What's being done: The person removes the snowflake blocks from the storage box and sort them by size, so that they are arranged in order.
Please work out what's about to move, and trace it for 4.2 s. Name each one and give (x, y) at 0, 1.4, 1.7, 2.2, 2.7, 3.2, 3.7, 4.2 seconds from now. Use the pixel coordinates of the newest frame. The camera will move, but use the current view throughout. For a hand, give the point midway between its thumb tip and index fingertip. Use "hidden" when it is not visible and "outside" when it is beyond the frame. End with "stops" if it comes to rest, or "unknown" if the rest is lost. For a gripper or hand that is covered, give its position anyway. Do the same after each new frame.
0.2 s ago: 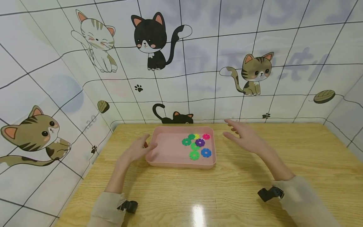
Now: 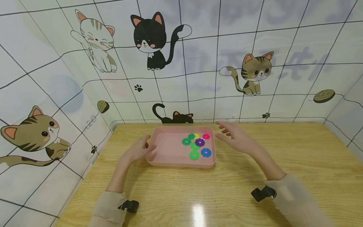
pink plastic tray: (181, 147) (188, 147) (190, 147) (190, 147) (191, 148) (190, 147) (191, 148) (193, 149)
light green snowflake block: (194, 155) (200, 155) (203, 155) (202, 152) (214, 134) (230, 134) (232, 140) (231, 142)
left hand: (155, 141) (160, 145) (162, 144) stops
right hand: (218, 129) (202, 154) (204, 157) (204, 150) (217, 133) (234, 133) (236, 138) (236, 139)

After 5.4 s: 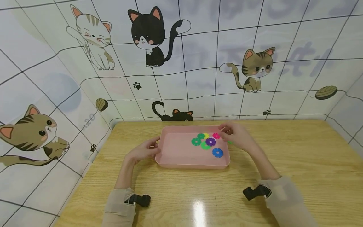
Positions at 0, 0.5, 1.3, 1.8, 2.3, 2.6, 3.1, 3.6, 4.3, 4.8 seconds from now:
blue snowflake block: (218, 153) (218, 153) (206, 153) (204, 155) (204, 146) (212, 139) (229, 132) (245, 136) (242, 140) (241, 141)
right hand: (221, 133) (210, 146) (206, 153) (204, 155) (208, 145) (216, 138) (234, 133) (249, 136) (246, 139) (247, 138)

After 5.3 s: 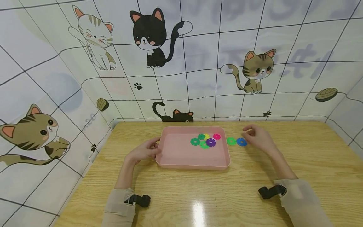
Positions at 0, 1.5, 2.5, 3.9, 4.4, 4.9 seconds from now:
purple snowflake block: (210, 143) (210, 143) (204, 146) (230, 133) (243, 132) (252, 137)
right hand: (245, 133) (208, 140) (206, 146) (234, 132) (247, 131) (256, 136)

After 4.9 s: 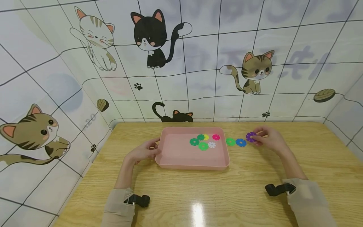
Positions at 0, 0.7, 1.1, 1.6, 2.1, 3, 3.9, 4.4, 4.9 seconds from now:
right hand: (255, 136) (256, 141) (256, 141) (256, 136) (246, 131) (219, 138) (203, 144) (204, 148) (207, 142)

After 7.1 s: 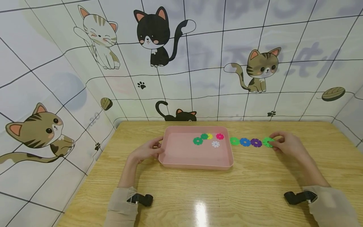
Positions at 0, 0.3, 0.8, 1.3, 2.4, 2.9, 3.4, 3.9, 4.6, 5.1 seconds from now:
large dark green snowflake block: (198, 141) (198, 141) (198, 141) (198, 141) (198, 141) (198, 141) (197, 142) (198, 142) (211, 137) (229, 134)
right hand: (272, 141) (271, 141) (272, 139) (261, 134) (215, 136) (201, 140) (198, 140) (198, 143) (211, 134) (233, 132)

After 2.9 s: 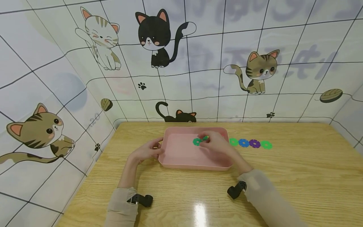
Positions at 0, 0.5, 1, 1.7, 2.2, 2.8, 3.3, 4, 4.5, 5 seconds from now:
large dark green snowflake block: (197, 142) (197, 142) (198, 142) (211, 138) (229, 135) (256, 135) (273, 139) (279, 145) stops
right hand: (201, 141) (197, 141) (198, 143) (211, 135) (232, 133) (261, 134) (278, 138) (284, 144) (284, 145) (281, 138)

